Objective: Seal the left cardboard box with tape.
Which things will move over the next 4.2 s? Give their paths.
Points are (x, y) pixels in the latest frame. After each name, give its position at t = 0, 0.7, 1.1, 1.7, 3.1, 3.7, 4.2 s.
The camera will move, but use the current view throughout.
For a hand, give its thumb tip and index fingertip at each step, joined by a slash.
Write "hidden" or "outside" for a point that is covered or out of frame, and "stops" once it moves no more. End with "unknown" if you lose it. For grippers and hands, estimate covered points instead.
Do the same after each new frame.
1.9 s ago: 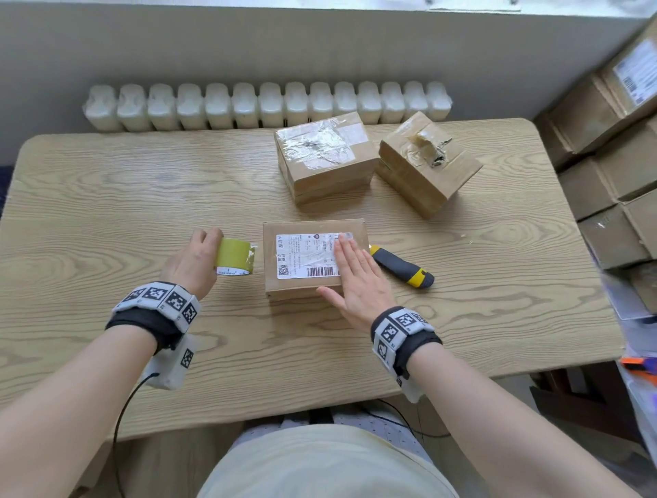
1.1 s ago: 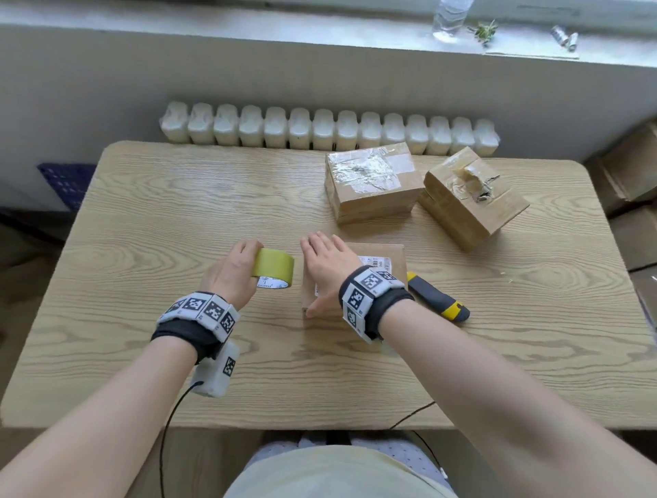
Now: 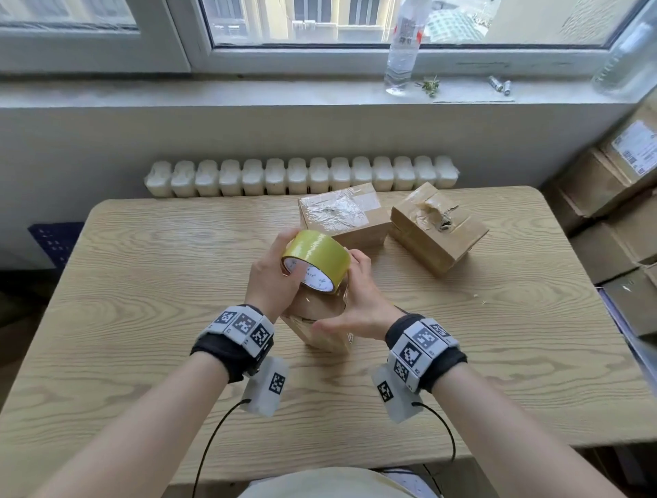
yellow tape roll: (316, 261) (279, 268) (280, 275) (283, 284) (297, 270) (352, 303) (304, 293)
cardboard box with shipping label: (318, 313) (340, 294) (340, 295) (342, 290) (308, 309) (324, 318) (327, 311)
left hand: (301, 260)/(304, 229) (247, 267)/(270, 243) (249, 277)/(270, 251) (257, 287)/(273, 258) (272, 276)/(282, 238) (344, 317)/(342, 292) (293, 303)/(313, 272)
right hand: (309, 327)/(340, 251) (352, 324)/(363, 250) (353, 324)/(364, 250) (291, 319)/(312, 264) (310, 325)/(335, 248) (350, 353)/(370, 285) (356, 349)/(369, 282)

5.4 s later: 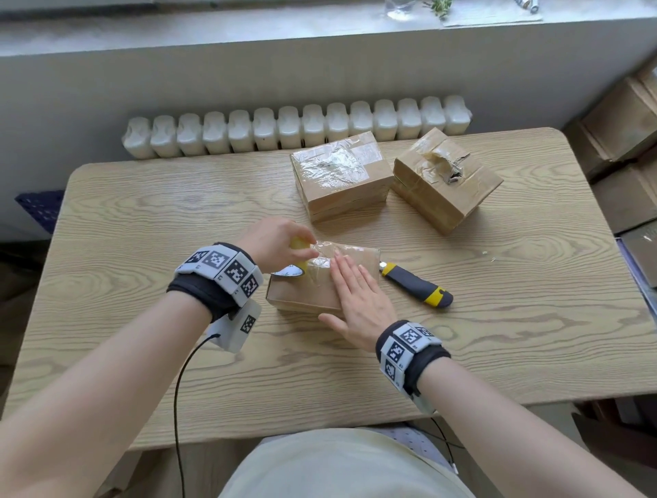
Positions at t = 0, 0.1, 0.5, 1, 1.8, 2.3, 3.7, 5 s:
yellow tape roll: (294, 261) (293, 262) (294, 263) (301, 263) (283, 257) stops
black and yellow utility knife: (416, 284) (416, 284) (416, 284) (408, 279) (426, 274) (355, 306) (351, 305) (403, 305)
left hand: (320, 250)/(315, 243) (319, 252)/(314, 244) (324, 248)/(317, 243) (322, 263)/(311, 257) (292, 294)/(307, 288) (296, 292)/(307, 286) (307, 284)/(322, 267) (301, 287)/(316, 270)
right hand: (319, 312)/(334, 258) (320, 313)/(334, 259) (354, 307)/(356, 252) (397, 283)/(404, 263) (416, 260)/(418, 252) (349, 283)/(347, 280) (343, 276)/(339, 282) (392, 251)/(398, 229)

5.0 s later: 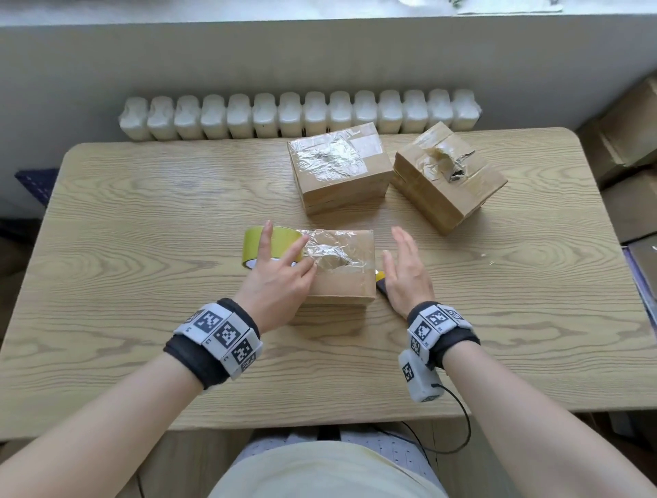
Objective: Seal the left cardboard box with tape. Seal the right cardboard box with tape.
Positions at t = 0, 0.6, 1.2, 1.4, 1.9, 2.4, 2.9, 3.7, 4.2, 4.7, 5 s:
yellow tape roll: (269, 247) (255, 245) (257, 251) (255, 248) (236, 263) (227, 287) (218, 301) (220, 308) stops
cardboard box with shipping label: (328, 266) (328, 266) (328, 266) (328, 266) (328, 266) (328, 266) (328, 266) (269, 228) (236, 198) (230, 192) (228, 196)
left hand: (289, 281)/(305, 265) (278, 281)/(295, 257) (260, 261)/(259, 235) (255, 261)/(252, 219) (242, 287)/(244, 244) (228, 346)/(240, 294) (240, 328)/(248, 312) (213, 253)/(212, 228) (188, 222)/(183, 198) (213, 204)/(218, 185) (316, 202)/(312, 199)
right hand: (386, 249)/(394, 226) (315, 232)/(319, 250) (287, 235)/(288, 241) (280, 235)/(282, 246) (261, 251)/(282, 255) (292, 291)/(300, 253) (337, 286)/(348, 250) (315, 249)/(308, 215) (268, 204)/(277, 182) (286, 212)/(292, 195) (369, 211)/(376, 204)

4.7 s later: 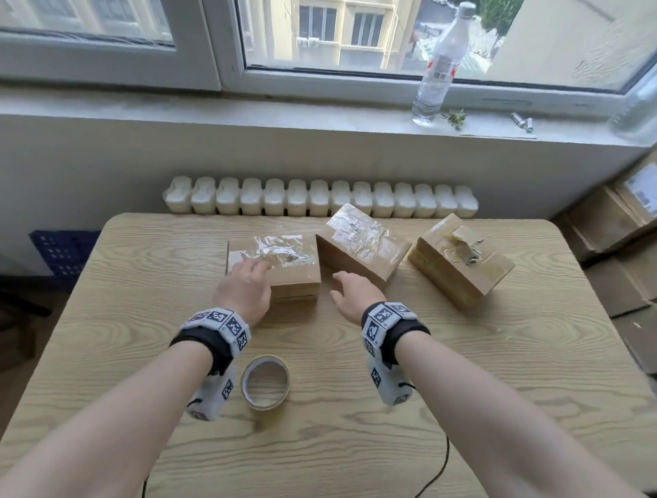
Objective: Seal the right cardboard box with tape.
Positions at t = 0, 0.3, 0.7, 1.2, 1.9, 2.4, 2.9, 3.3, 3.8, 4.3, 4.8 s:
cardboard box with torn hole: (461, 260) (461, 260) (461, 260) (467, 260) (475, 316) (372, 337) (359, 338) stops
left hand: (266, 278)/(270, 261) (364, 281)/(357, 277) (431, 256)/(424, 254) (432, 240)/(429, 244) (444, 308)/(436, 288) (332, 355)/(326, 334) (328, 366)/(335, 338) (340, 365)/(342, 353) (343, 361)/(345, 337) (356, 366)/(352, 328) (360, 365)/(355, 326)
right hand: (331, 287)/(334, 270) (411, 290)/(414, 283) (489, 285)/(490, 281) (488, 288)/(504, 273) (522, 338)/(525, 312) (419, 356)/(417, 313) (401, 352)/(402, 310) (365, 345)/(371, 340) (363, 333)/(375, 340) (372, 343)/(372, 338) (376, 328)/(381, 322)

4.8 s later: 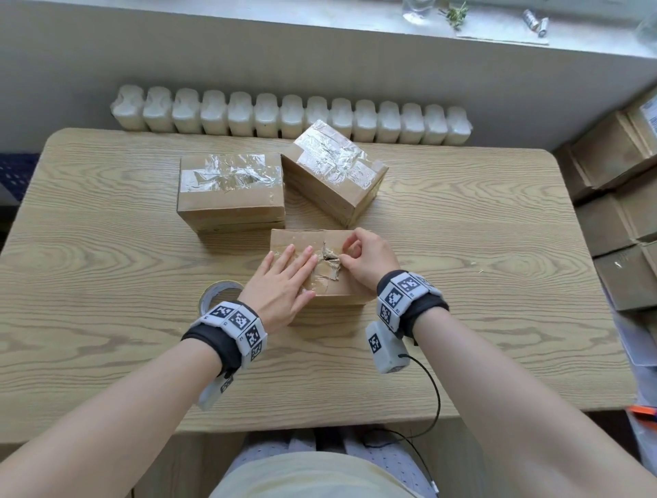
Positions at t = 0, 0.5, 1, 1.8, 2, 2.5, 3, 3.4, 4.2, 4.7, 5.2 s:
yellow tape roll: (221, 300) (221, 300) (221, 300) (221, 300) (221, 300) (221, 300) (221, 300) (228, 300) (244, 301) (239, 271) (261, 257)
left hand: (316, 291)/(317, 254) (318, 290)/(320, 257) (318, 288)/(322, 259) (325, 286)/(325, 255) (325, 285)/(322, 259) (328, 284)/(328, 251) (314, 291)/(313, 248) (265, 307)/(248, 266) (234, 298)/(235, 299) (227, 262)/(234, 266) (251, 279)/(254, 269)
right hand: (339, 255)/(345, 249) (332, 254)/(334, 242) (331, 262)/(333, 252) (354, 265)/(335, 250) (350, 284)/(337, 266) (344, 274)/(336, 257) (330, 287)/(333, 251) (341, 282)/(356, 243) (299, 287)/(303, 260) (264, 262)/(261, 243) (279, 252)/(271, 243)

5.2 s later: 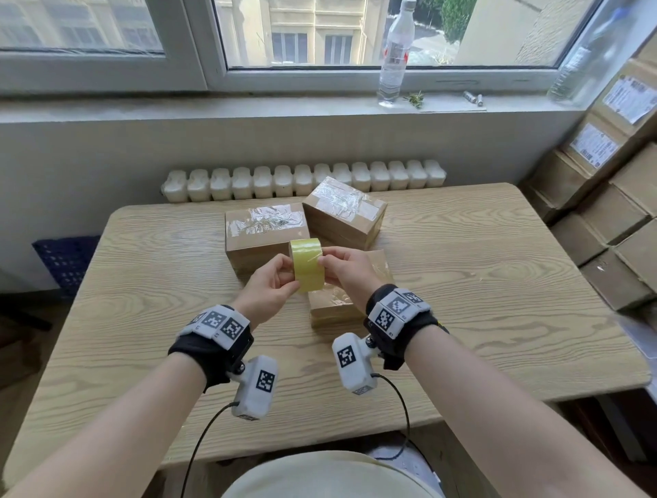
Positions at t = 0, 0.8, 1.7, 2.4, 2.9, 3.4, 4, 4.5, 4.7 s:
yellow tape roll: (307, 264) (312, 268) (307, 253) (315, 257) (310, 251) (309, 249) (311, 254) stops
left hand: (299, 284)/(303, 273) (326, 290)/(310, 243) (321, 287)/(290, 232) (326, 274)/(308, 231) (324, 276)/(298, 231) (310, 284)/(303, 224) (321, 287)/(303, 228) (319, 291)/(305, 232) (320, 291)/(305, 233)
right hand: (319, 260)/(311, 256) (335, 268)/(312, 261) (331, 256)/(311, 251) (313, 254)/(310, 247) (315, 257)/(304, 249) (310, 251)/(305, 243) (310, 252)/(306, 246) (312, 261)/(305, 248) (312, 260)/(305, 248)

